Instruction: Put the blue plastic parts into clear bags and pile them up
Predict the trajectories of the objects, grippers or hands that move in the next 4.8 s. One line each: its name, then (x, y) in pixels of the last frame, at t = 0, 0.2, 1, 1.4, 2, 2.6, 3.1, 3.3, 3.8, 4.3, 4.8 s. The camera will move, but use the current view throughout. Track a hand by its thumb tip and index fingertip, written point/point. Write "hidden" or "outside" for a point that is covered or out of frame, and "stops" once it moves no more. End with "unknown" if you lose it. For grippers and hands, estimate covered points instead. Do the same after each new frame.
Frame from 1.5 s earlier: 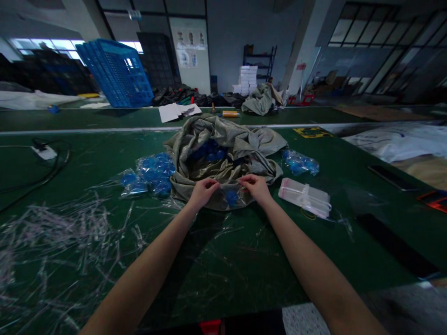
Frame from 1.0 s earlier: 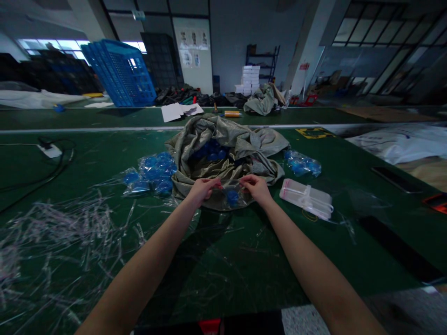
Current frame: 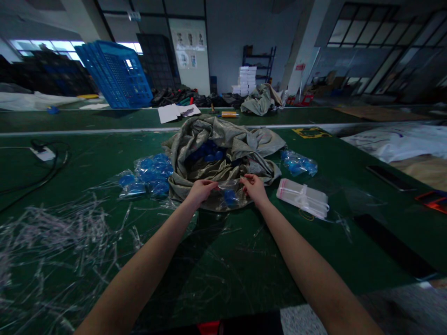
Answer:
clear bag with blue part inside: (229, 195) (229, 195) (229, 197) (229, 199) (229, 198) (230, 200) (185, 182) (157, 173) hidden hidden hidden
left hand: (220, 182)/(218, 188) (220, 182)/(218, 188) (221, 189)/(219, 192) (220, 194)/(216, 197) (223, 199)/(221, 202) (225, 199)/(222, 196) (177, 181)/(178, 181) (157, 174)/(159, 175) (203, 157)/(201, 160) (207, 160)/(205, 158) (219, 178)/(216, 175)
right hand: (241, 178)/(244, 177) (240, 177)/(244, 177) (240, 185)/(244, 178) (239, 191)/(245, 183) (235, 199)/(238, 191) (238, 202)/(238, 192) (237, 194)/(236, 193) (252, 187)/(251, 186) (279, 195)/(283, 191) (285, 194)/(284, 200) (281, 187)/(285, 190)

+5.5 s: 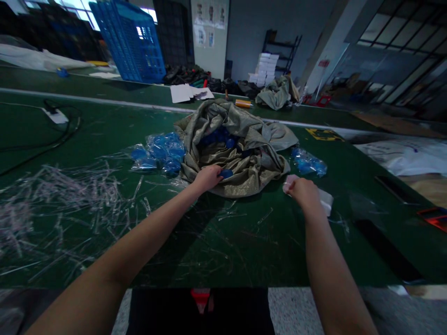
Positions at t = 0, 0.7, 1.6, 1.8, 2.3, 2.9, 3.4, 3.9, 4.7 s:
clear plastic bag: (302, 194) (281, 187) (260, 168) (241, 160) (210, 165) (223, 162) (224, 163) (226, 151) (209, 142)
left hand: (221, 177)/(222, 173) (248, 183)/(247, 179) (247, 165)/(234, 165) (228, 155)/(213, 154) (218, 144)/(204, 148) (219, 152)/(203, 149) (226, 158)/(219, 160) (222, 152)/(217, 155) (202, 144)/(201, 147)
right hand: (290, 190)/(291, 187) (282, 190)/(283, 184) (286, 191)/(294, 184) (261, 176)/(265, 173) (224, 153)/(221, 151) (226, 156)/(227, 157) (227, 152)/(228, 153) (235, 151)/(237, 149) (231, 163)/(228, 158)

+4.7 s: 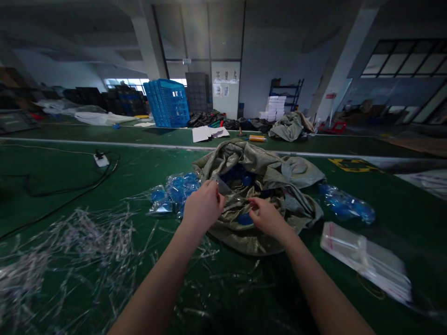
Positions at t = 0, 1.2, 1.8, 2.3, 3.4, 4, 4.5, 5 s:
blue plastic part: (245, 220) (240, 205) (240, 208) hidden (246, 194) (244, 192) (243, 196) (238, 184)
clear plastic bag: (227, 193) (228, 201) (227, 200) (222, 192) (239, 185) (238, 187) (239, 191) (241, 183)
left hand: (219, 195)/(218, 198) (230, 203)/(228, 205) (231, 199)/(230, 201) (240, 202)/(237, 204) (249, 216)/(247, 224) (211, 180)/(224, 190) (237, 195)/(235, 190) (233, 186)/(231, 187)
right hand: (251, 213)/(247, 204) (241, 213)/(240, 201) (239, 214)/(238, 204) (239, 206)/(244, 205) (255, 196)/(261, 204) (253, 194)/(267, 198) (249, 197)/(266, 202) (251, 193)/(253, 193)

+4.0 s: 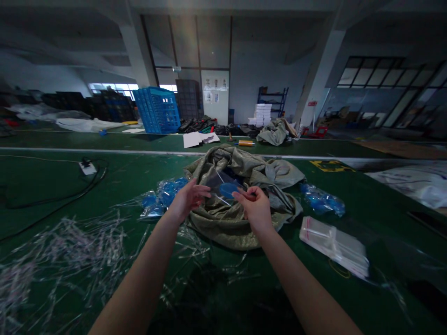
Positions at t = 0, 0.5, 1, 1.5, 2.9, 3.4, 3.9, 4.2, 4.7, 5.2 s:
blue plastic part: (228, 191) (228, 194) (223, 184) (223, 198) (225, 205) (225, 212) (227, 232) (226, 234) stops
clear plastic bag: (223, 186) (224, 190) (226, 183) (225, 191) (226, 203) (224, 211) (226, 228) (225, 230) (227, 233) (226, 234)
left hand: (200, 181)/(212, 191) (222, 193)/(222, 189) (218, 186)/(218, 187) (216, 185)/(214, 180) (222, 192)/(224, 193) (218, 197)/(219, 197) (220, 211)/(218, 214) (215, 213)/(213, 214) (236, 215)/(236, 214) (235, 216)/(231, 215)
right hand: (235, 192)/(248, 195) (231, 195)/(247, 199) (234, 191)/(237, 192) (233, 193)/(235, 195) (233, 201)/(234, 201) (234, 204)/(236, 205) (238, 214)/(238, 214) (235, 216)/(235, 216) stops

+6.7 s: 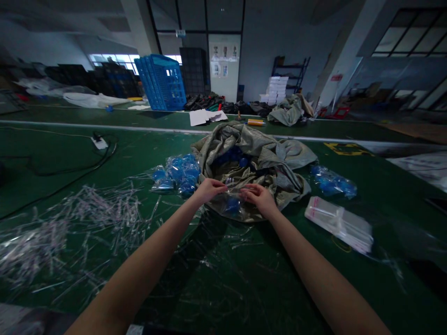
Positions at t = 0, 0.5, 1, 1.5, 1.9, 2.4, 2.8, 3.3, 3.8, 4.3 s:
blue plastic part: (233, 205) (233, 205) (233, 204) (232, 204) (232, 204) (233, 204) (233, 204) (234, 202) (231, 207) (197, 170)
clear plastic bag: (233, 202) (233, 205) (233, 204) (233, 204) (234, 204) (233, 205) (233, 204) (234, 202) (231, 207) (197, 170)
left hand: (228, 188)/(227, 189) (228, 192)/(226, 192) (223, 191)/(223, 191) (228, 197)/(223, 205) (228, 202)/(224, 206) (225, 207)/(223, 209) (227, 204)/(228, 205) (228, 202)/(223, 203) (225, 209)/(227, 206) (200, 174)/(197, 170)
right hand: (245, 191)/(246, 187) (244, 192)/(246, 190) (247, 197)/(244, 195) (250, 192)/(250, 189) (246, 204)/(249, 194) (245, 209)/(247, 200) (242, 207)/(240, 203) (240, 206)/(245, 203) (237, 209)/(244, 207) (272, 188)/(271, 187)

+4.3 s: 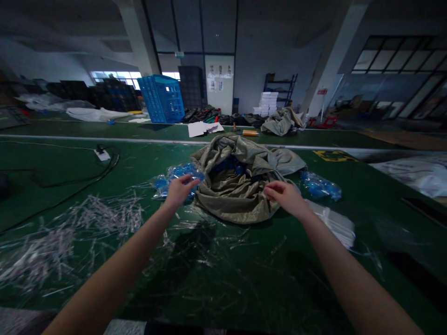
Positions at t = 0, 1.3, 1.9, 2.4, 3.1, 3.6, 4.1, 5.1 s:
clear plastic bag: hidden hidden (322, 214) (267, 196) (242, 175) (241, 171) (241, 184) (231, 176)
left hand: (200, 181)/(197, 178) (219, 172)/(216, 164) (235, 189)/(234, 181) (255, 199)/(260, 189) (231, 176)/(229, 177) (234, 179)/(234, 179) (248, 190)/(240, 188) (234, 195)/(233, 200)
right hand: (264, 191)/(263, 191) (311, 218)/(317, 220) (312, 203)/(312, 200) (261, 193)/(261, 188) (256, 172)/(254, 174) (256, 171)/(260, 168) (247, 180)/(249, 183) (248, 192)/(245, 180)

